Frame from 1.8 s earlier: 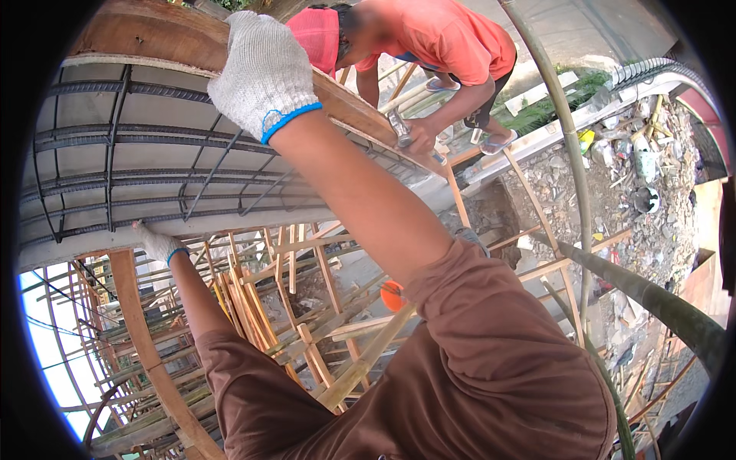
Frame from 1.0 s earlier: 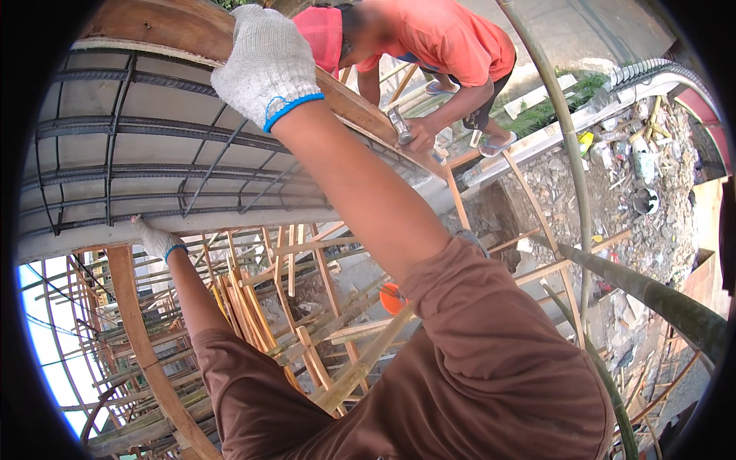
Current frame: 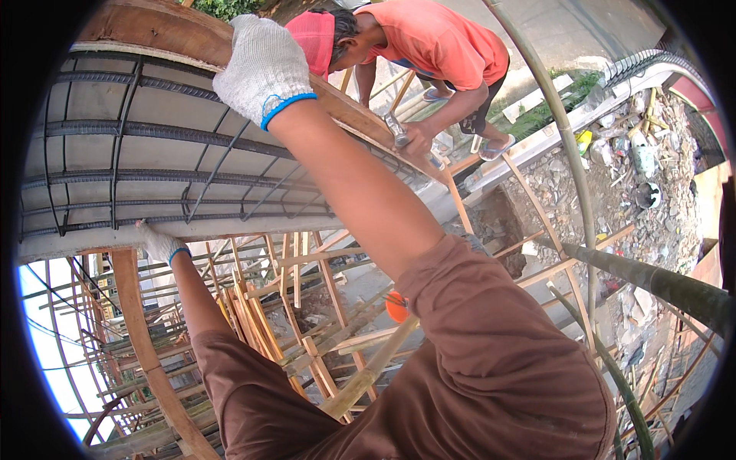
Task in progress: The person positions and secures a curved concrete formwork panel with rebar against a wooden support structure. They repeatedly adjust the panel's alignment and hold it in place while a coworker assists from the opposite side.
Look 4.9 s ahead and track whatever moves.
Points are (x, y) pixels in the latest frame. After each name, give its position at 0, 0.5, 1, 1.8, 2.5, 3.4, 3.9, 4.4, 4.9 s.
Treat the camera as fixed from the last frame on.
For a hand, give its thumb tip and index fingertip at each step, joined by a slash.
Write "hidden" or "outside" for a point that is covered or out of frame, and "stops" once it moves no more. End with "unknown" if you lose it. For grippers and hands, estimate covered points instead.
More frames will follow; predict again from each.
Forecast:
formwork panel with timber edging: (198, 140) (147, 130) (133, 119) (160, 135) (165, 136) (167, 141) (183, 138) (181, 144) (181, 147)
left hand: (138, 218)/(146, 222) (154, 219)/(157, 224) (159, 212)/(158, 217) (155, 211)/(157, 214) stops
right hand: (227, 67)/(241, 36) (241, 68)/(247, 37) (244, 65)/(247, 33) (243, 62)/(247, 36) (239, 63)/(241, 34) (246, 60)/(247, 29) (253, 53)/(267, 23) (249, 56)/(262, 29) (246, 62)/(254, 26)

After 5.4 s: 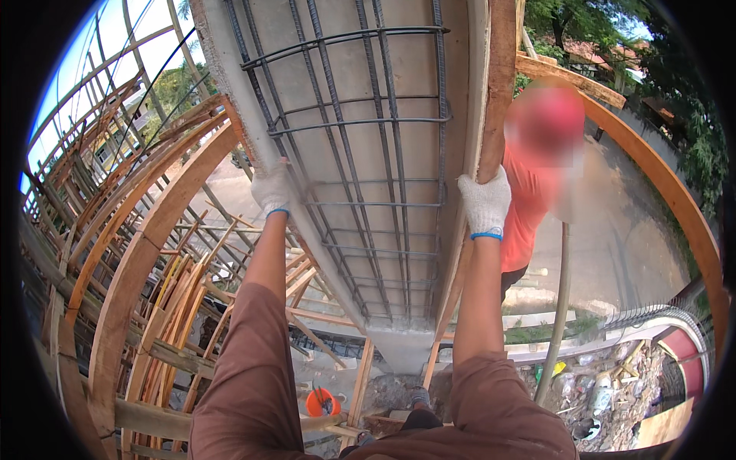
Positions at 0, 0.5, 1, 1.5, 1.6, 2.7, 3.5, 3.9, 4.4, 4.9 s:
formwork panel with timber edging: (368, 161) (371, 164) (379, 185) (375, 168) (372, 169) (371, 165) (381, 220) (381, 218) (372, 170) (363, 147)
left hand: (283, 157)/(272, 160) (282, 157)/(275, 159) (280, 162)/(278, 162) (277, 165)/(275, 165) (279, 165)/(276, 164) (272, 163)/(269, 162) (274, 158)/(268, 157) (273, 157)/(268, 157) (272, 163)/(270, 163) (260, 168)/(260, 168)
right hand: (467, 176)/(484, 161) (469, 174)/(486, 166) (474, 166)/(487, 158) (469, 163)/(482, 162) (471, 163)/(484, 162) (464, 163)/(478, 161) (468, 157)/(481, 154) (469, 157)/(481, 156) (468, 163)/(480, 161) (456, 169)/(471, 165)

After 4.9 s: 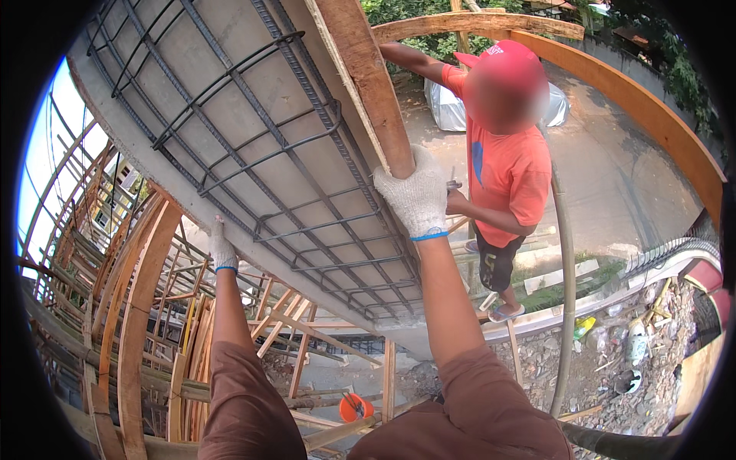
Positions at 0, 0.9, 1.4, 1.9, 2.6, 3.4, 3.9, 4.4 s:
formwork panel with timber edging: (293, 172) (274, 178) (274, 177) (292, 181) (298, 183) (310, 203) (320, 224) (319, 229)
left hand: (217, 217)/(220, 214) (201, 221)/(204, 218) (200, 223)/(202, 219) (212, 215)/(214, 213) (229, 207)/(231, 208) (229, 205)/(229, 207) (227, 206)/(228, 206) (230, 210)/(223, 208)
right hand: (379, 171)/(400, 160) (373, 176)/(400, 155) (373, 174)/(401, 150) (378, 167)/(401, 153) (396, 156)/(414, 151) (395, 153)/(417, 150) (392, 153)/(421, 148) (391, 153)/(419, 144)

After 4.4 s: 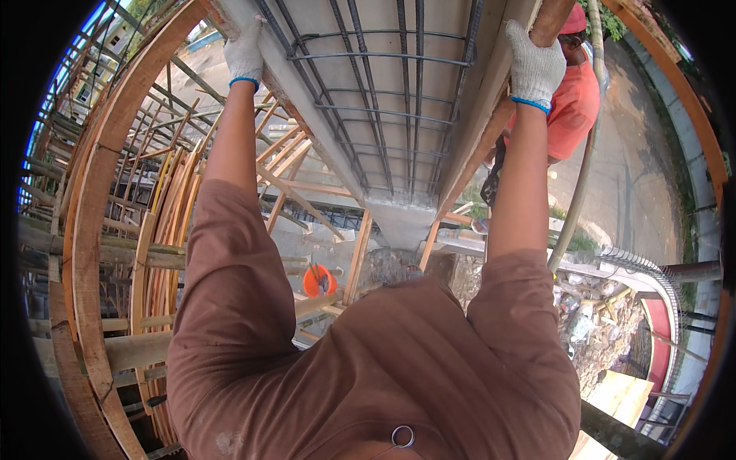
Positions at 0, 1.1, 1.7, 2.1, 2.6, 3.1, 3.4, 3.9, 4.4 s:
formwork panel with timber edging: (382, 63) (389, 27) outside outside outside outside outside (380, 12) (378, 7)
left hand: (264, 24)/(252, 24) (274, 21)/(269, 22) (271, 18)/(267, 18) (273, 16)/(267, 16) (271, 17)/(264, 17) (268, 21)/(263, 19) (275, 14)/(268, 16) (256, 25)/(254, 26) (256, 28)/(252, 28)
right hand: (509, 23)/(530, 33) (526, 37)/(534, 40) (522, 32)/(535, 33) (522, 32)/(534, 32) (520, 33)/(532, 31) (519, 31)/(528, 32) (523, 26)/(534, 23) (507, 30)/(522, 37) (508, 30)/(521, 37)

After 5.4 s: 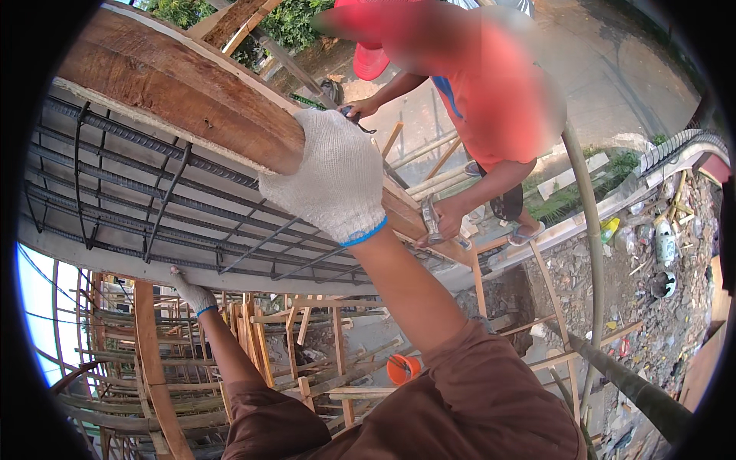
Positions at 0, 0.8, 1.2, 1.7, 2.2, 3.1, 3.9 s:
formwork panel with timber edging: (224, 201) (203, 178) (213, 180) (223, 194) (239, 203) (253, 202) (254, 210)
left hand: (172, 266)/(176, 257) (186, 256)/(190, 251) (190, 249)/(194, 244) (189, 250)/(193, 245) (185, 249)/(190, 244) (187, 251)/(189, 245) (175, 257)/(180, 250)
right hand: (270, 172)/(302, 123) (286, 152)/(308, 123) (299, 141)/(323, 124) (293, 146)/(315, 125) (294, 144)/(319, 118) (365, 204)/(389, 171) (367, 205)/(383, 177)

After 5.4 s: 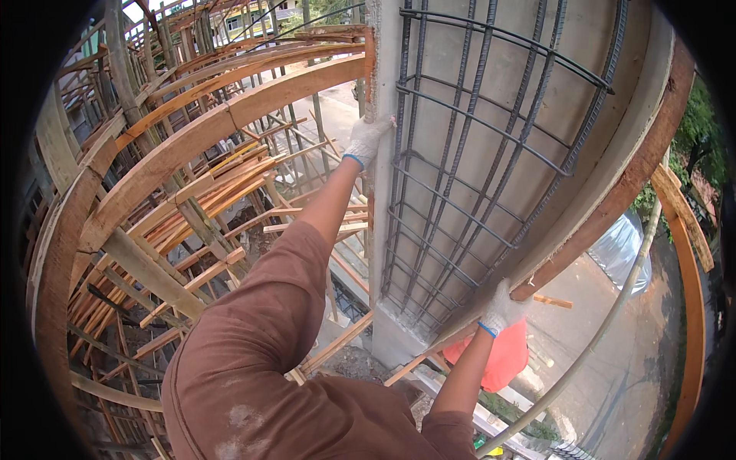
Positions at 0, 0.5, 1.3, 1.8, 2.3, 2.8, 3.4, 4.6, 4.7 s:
formwork panel with timber edging: (466, 172) (472, 183) (437, 195) (416, 195) (415, 190) (421, 180) (465, 191) (444, 181) (448, 180)
left hand: (393, 118)/(388, 119) (399, 118)/(394, 116) (411, 117)/(398, 120) (406, 116)/(393, 116) (396, 115)/(387, 118) (396, 107)/(382, 112) (389, 121)/(385, 119) (365, 102)/(362, 98) (365, 102)/(363, 99)
right hand: (507, 280)/(525, 283) (515, 272)/(528, 282) (445, 249)/(464, 251) (417, 238)/(436, 236) (420, 236)/(438, 234) (437, 233)/(455, 230) (505, 284)/(521, 291) (499, 270)/(520, 272) (500, 272)/(521, 273)

